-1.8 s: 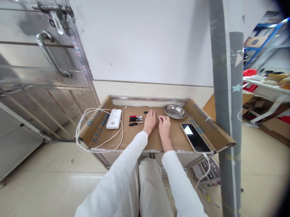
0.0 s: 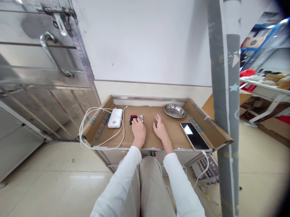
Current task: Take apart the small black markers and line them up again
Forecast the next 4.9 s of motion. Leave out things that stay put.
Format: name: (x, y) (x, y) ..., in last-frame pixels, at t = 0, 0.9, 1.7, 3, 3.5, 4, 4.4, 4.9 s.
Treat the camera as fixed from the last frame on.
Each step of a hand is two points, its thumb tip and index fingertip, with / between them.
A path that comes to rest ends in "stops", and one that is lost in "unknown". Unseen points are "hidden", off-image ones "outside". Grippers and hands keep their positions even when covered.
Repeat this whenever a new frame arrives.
small black marker: (135, 123) (135, 123) (135, 123) (151, 121) (156, 117) (156, 117) (153, 117) (150, 118)
left hand: (140, 123)/(139, 121) (144, 123)/(145, 122) (151, 121)/(151, 121) (150, 123)/(153, 120) (156, 118)/(153, 113) (155, 118)/(155, 114) (150, 116)/(150, 114) (148, 118)/(150, 117)
right hand: (155, 124)/(158, 114) (156, 124)/(152, 121) (156, 123)/(152, 120) (154, 120)/(152, 121) (163, 116)/(160, 117) (160, 117)/(158, 118) (158, 118)/(156, 116) (157, 119)/(156, 118)

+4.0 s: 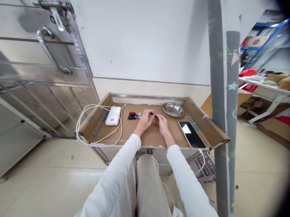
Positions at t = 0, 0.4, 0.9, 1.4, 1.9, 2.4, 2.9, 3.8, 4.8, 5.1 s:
small black marker: (133, 119) (133, 119) (133, 119) (133, 119) (133, 119) (133, 119) (132, 118) (149, 118) stops
small black marker: (154, 115) (150, 115) (148, 116) (151, 118) (150, 117) (150, 116) stops
left hand: (153, 116)/(153, 112) (148, 114)/(148, 112) (146, 116)/(148, 115) (146, 117)/(150, 115) (148, 120)/(148, 119) (147, 117)/(146, 117) (137, 120)/(137, 117) (152, 121)/(152, 118) (145, 116)/(144, 113) (149, 121)/(149, 120)
right hand: (158, 115)/(156, 116) (156, 116)/(154, 115) (154, 117)/(154, 116) (151, 120)/(149, 119) (153, 119)/(151, 118) (154, 118)/(154, 119) (155, 120)/(153, 119) (154, 115)/(152, 118) (156, 117)/(157, 116) (154, 118)/(154, 117)

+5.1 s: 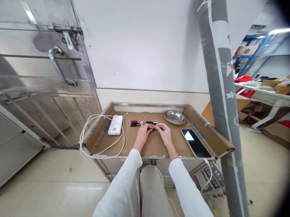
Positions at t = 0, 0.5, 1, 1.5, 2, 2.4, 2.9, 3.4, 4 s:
small black marker: (136, 125) (136, 125) (136, 125) (136, 125) (136, 125) (137, 126) (145, 123) (153, 126) (152, 126)
left hand: (151, 130)/(152, 129) (149, 129)/(152, 127) (150, 128)/(151, 128) (148, 128)/(150, 128) (138, 129)/(138, 124) (138, 128)/(138, 125) (146, 125)/(145, 125) (153, 127)/(151, 122) (148, 125)/(148, 125)

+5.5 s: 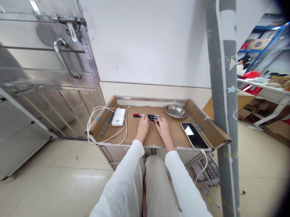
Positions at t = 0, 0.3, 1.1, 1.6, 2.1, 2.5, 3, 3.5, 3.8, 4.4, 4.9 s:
small black marker: (139, 116) (139, 116) (139, 118) (153, 120) (152, 118) (151, 117) (153, 119) stops
left hand: (150, 122)/(149, 122) (149, 121)/(149, 121) (142, 119)/(143, 118) (155, 121)/(153, 117) (151, 118)/(150, 114) (148, 116)/(147, 114) (153, 121)/(152, 120) (151, 121)/(151, 120) (148, 124)/(147, 123) (150, 122)/(151, 123) (144, 120)/(144, 117)

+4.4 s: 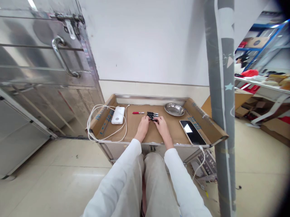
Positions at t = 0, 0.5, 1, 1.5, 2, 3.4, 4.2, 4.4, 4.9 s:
small red marker: (138, 113) (138, 113) (138, 113) (138, 115) (153, 118) (150, 117) (149, 114) (150, 114) (152, 118)
left hand: (149, 120)/(150, 121) (144, 118)/(144, 115) (142, 118)/(141, 113) (137, 117)/(138, 116) (153, 120)/(154, 117) (147, 115)/(146, 111) (146, 114)/(145, 110) (147, 115)/(147, 112) (151, 121)/(152, 122)

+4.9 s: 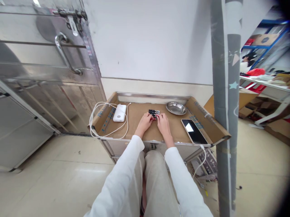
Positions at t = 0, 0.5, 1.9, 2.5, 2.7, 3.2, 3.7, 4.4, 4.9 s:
left hand: (152, 119)/(153, 120) (151, 120)/(153, 119) (145, 117)/(145, 116) (146, 118)/(146, 117) (146, 118)/(146, 117) (150, 119)/(151, 118) (152, 119)/(151, 119) (154, 115)/(155, 114) (154, 115)/(155, 114)
right hand: (158, 117)/(155, 116) (156, 120)/(155, 118) (163, 121)/(162, 118) (161, 121)/(161, 119) (161, 121)/(161, 119) (160, 120)/(158, 119) (159, 121)/(157, 119) (156, 117)/(156, 116) (160, 116)/(157, 115)

